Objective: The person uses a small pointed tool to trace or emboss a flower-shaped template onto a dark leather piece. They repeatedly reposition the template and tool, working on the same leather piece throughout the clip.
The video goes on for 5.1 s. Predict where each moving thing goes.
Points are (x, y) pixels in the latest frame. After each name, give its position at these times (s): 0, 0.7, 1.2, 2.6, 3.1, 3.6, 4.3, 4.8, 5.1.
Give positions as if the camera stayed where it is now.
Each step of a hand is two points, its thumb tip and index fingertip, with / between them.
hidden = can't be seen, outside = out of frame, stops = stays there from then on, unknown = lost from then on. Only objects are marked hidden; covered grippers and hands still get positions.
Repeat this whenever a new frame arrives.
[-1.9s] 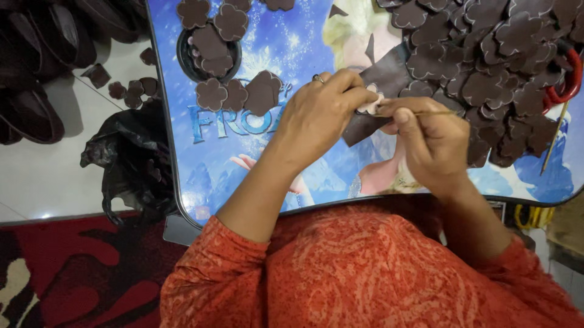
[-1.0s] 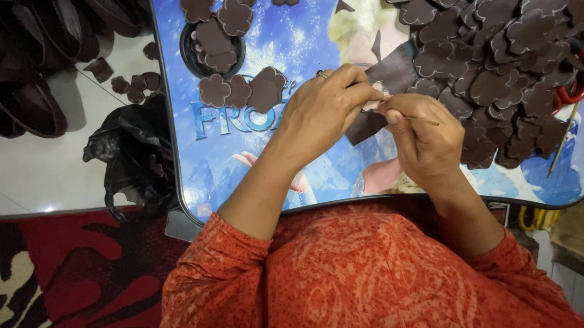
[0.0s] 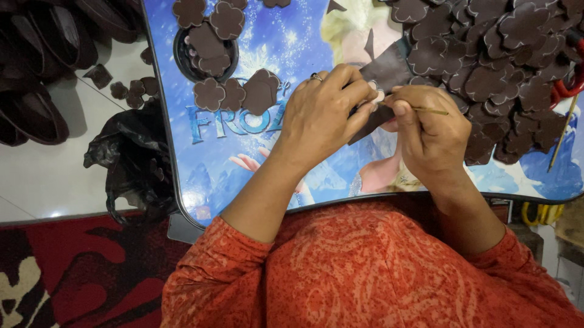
small pink flower template: (373, 95) (350, 90) (306, 161) outside outside outside outside outside outside
thin gold tracing pen: (415, 108) (392, 102) (348, 179) outside hidden hidden outside outside outside
dark brown leather flower piece: hidden hidden hidden (320, 177) (465, 180) stops
dark brown leather flower piece: (209, 94) (209, 94) (209, 94) (209, 94) (209, 94) (209, 94) (268, 229) (291, 281) (310, 283)
dark brown leather flower piece: (232, 95) (232, 95) (232, 95) (232, 95) (232, 95) (232, 95) (286, 226) (307, 277) (327, 275)
left hand: (374, 109)/(368, 101) (346, 107)/(341, 98) (306, 173)/(303, 162) outside outside outside outside outside outside
right hand: (396, 106)/(396, 110) (367, 103)/(366, 110) (328, 167)/(329, 169) outside outside outside outside outside outside

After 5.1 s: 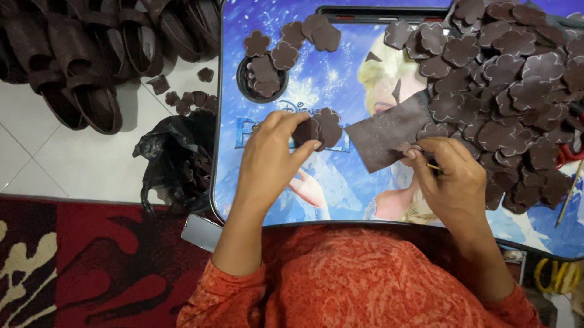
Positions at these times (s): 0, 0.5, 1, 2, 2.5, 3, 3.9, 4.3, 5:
small pink flower template: (408, 150) (441, 112) (399, 74) (342, 20) (338, 20) (336, 33) (332, 46) (334, 46) (323, 42)
thin gold tracing pen: (429, 165) hidden hidden (373, 11) (364, 13) (362, 25) (381, 39) (375, 48) (363, 42)
dark brown leather flower piece: (308, 132) (387, 107) (375, 96) (339, 71) (335, 75) (335, 85) (343, 99) stops
dark brown leather flower piece: (321, 130) (290, 117) (265, 106) stops
left hand: (314, 144)/(303, 115) (385, 94)/(385, 82) (361, 97)/(365, 68) (327, 36)/(331, 11) (316, 23)/(320, 11) (318, 33)/(320, 25) (323, 56)/(318, 38) (327, 56)/(321, 35) (316, 53)/(311, 30)
right hand: (412, 150)/(421, 145) (452, 112)/(456, 103) (413, 71)/(417, 59) (351, 15)/(347, 1) (348, 17)/outside (344, 29)/(342, 12) (356, 45)/(358, 28) (354, 53)/(352, 37) (343, 47)/(341, 30)

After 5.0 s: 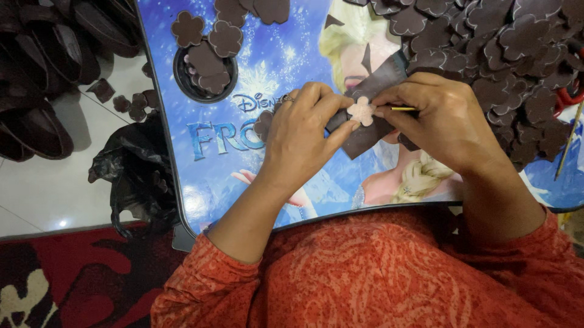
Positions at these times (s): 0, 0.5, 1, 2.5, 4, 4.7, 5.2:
small pink flower template: (361, 111) (354, 111) (351, 131) (322, 140) (310, 145) stops
thin gold tracing pen: (405, 108) (402, 126) (399, 147) (340, 155) (336, 141) (347, 137) (344, 141)
left hand: (356, 126)/(348, 103) (339, 136)/(351, 114) (366, 172)/(348, 137) (322, 181)/(320, 151) (312, 182)/(306, 151) (319, 182)/(310, 152) (324, 182)/(311, 149)
right hand: (382, 112)/(379, 97) (390, 102)/(389, 98) (372, 144)/(375, 140) (319, 153)/(321, 152) (319, 138)/(322, 143) (330, 132)/(336, 138) (328, 137)/(336, 141)

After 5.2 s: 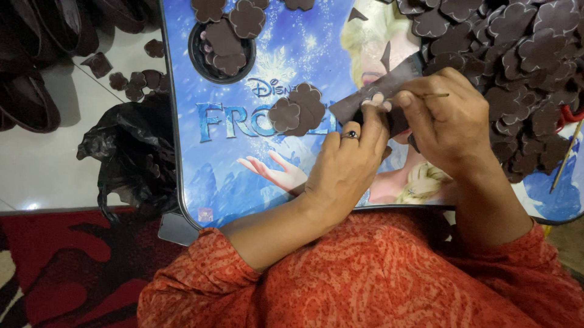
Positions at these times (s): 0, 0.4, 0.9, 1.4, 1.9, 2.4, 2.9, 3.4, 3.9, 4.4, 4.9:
small pink flower template: (377, 104) (368, 102) (358, 95) (348, 98) (347, 98) (339, 95) (336, 93) (340, 95) (347, 100) (351, 111) (324, 114)
thin gold tracing pen: (418, 97) (411, 96) (392, 100) (384, 96) (374, 104) (363, 106) (358, 104) (381, 94) (377, 101) (423, 102) (386, 124)
dark brown leather flower piece: (377, 105) (377, 105) hidden hidden hidden hidden hidden hidden hidden hidden (340, 121)
left hand: (382, 143)/(377, 106) (374, 146)/(367, 109) (344, 125)/(357, 97) (341, 106)/(345, 96) (344, 108)/(345, 97) (333, 105)/(339, 95) (329, 104)/(337, 92) (338, 106)/(336, 96) (347, 111)/(343, 100) (348, 120)/(351, 98) (329, 125)/(331, 95)
right hand: (401, 92)/(408, 97) (397, 92)/(401, 93) (375, 97)/(384, 100) (368, 93)/(377, 98) (356, 107)/(366, 109) (341, 111)/(349, 106) (338, 108)/(348, 103) (363, 93)/(373, 99) (360, 98)/(368, 102) (411, 90)/(402, 97) (385, 123)/(376, 110)

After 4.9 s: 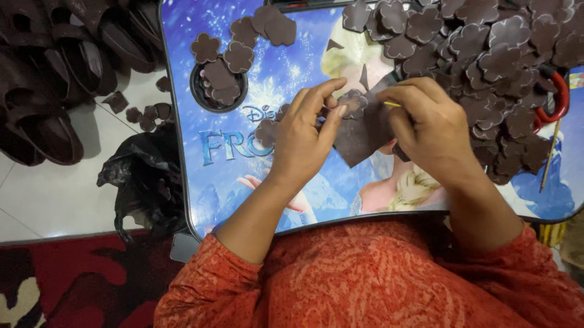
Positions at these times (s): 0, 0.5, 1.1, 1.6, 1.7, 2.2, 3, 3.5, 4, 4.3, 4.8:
small pink flower template: (336, 100) (312, 105) (299, 123) (314, 144) (326, 146) (336, 145) (368, 124) (384, 122) (368, 135) (347, 142) (341, 135)
thin gold tracing pen: (396, 105) (354, 123) (350, 119) (351, 157) (352, 151) (354, 150) (396, 133) (410, 128) (407, 116) (378, 123) (365, 119)
dark brown leather flower piece: (352, 104) (333, 122) (339, 112) hidden hidden hidden hidden hidden hidden (400, 87) (400, 87)
dark brown leather flower piece: (268, 133) (268, 133) (268, 133) (268, 133) (268, 133) (264, 138) (254, 136) (295, 136) (341, 134) (333, 139) (331, 137)
rectangular dark leather sheet: (364, 122) (364, 122) (364, 122) (364, 122) (364, 122) (364, 122) (345, 144) (352, 145) (354, 125) stops
left hand: (341, 111)/(342, 81) (307, 112)/(300, 86) (293, 132)/(285, 106) (317, 154)/(318, 132) (317, 154)/(317, 132) (259, 168)/(244, 132) (254, 166)/(244, 146) (338, 160)/(340, 153) (342, 166)/(333, 137) (342, 160)/(333, 133) (340, 157)/(331, 121)
right hand: (395, 105)/(385, 92) (340, 133)/(348, 113) (337, 125)/(335, 108) (331, 160)/(328, 139) (335, 157)/(332, 140) (344, 152)/(342, 136) (373, 124)/(375, 118) (389, 123)/(386, 110) (377, 129)/(379, 120) (356, 138)/(355, 130) (346, 126)/(345, 114)

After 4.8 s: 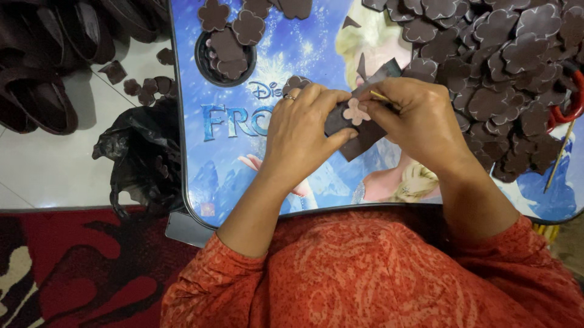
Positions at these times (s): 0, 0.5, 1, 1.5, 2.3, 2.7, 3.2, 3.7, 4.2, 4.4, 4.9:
small pink flower template: (356, 112) (359, 105) (362, 98) (367, 95) (371, 91) (368, 94) (363, 94) (358, 95) (356, 94) (353, 93) (349, 92)
thin gold tracing pen: (382, 97) (380, 91) (385, 83) (397, 89) (401, 85) (395, 87) (447, 73) (455, 69) (399, 91) (380, 95) (376, 86)
dark brown leather flower piece: (339, 118) (343, 111) (351, 103) (358, 99) (363, 97) (361, 99) stops
left hand: (353, 135)/(347, 98) (355, 129)/(349, 91) (353, 98)/(348, 88) (358, 94)/(352, 82) (362, 94)/(358, 79) (361, 96)/(358, 79) (354, 115)/(362, 96) (349, 123)/(357, 95) (351, 134)/(352, 101) (351, 137)/(352, 115) (346, 130)/(346, 102)
right hand: (363, 103)/(362, 91) (365, 96)/(365, 83) (372, 88)/(370, 75) (382, 103)/(383, 81) (385, 98)/(383, 76) (383, 99)/(382, 77) (439, 58)/(412, 62) (442, 60)/(410, 78) (372, 92)/(370, 92) (355, 94)/(356, 96) (353, 86)/(353, 94)

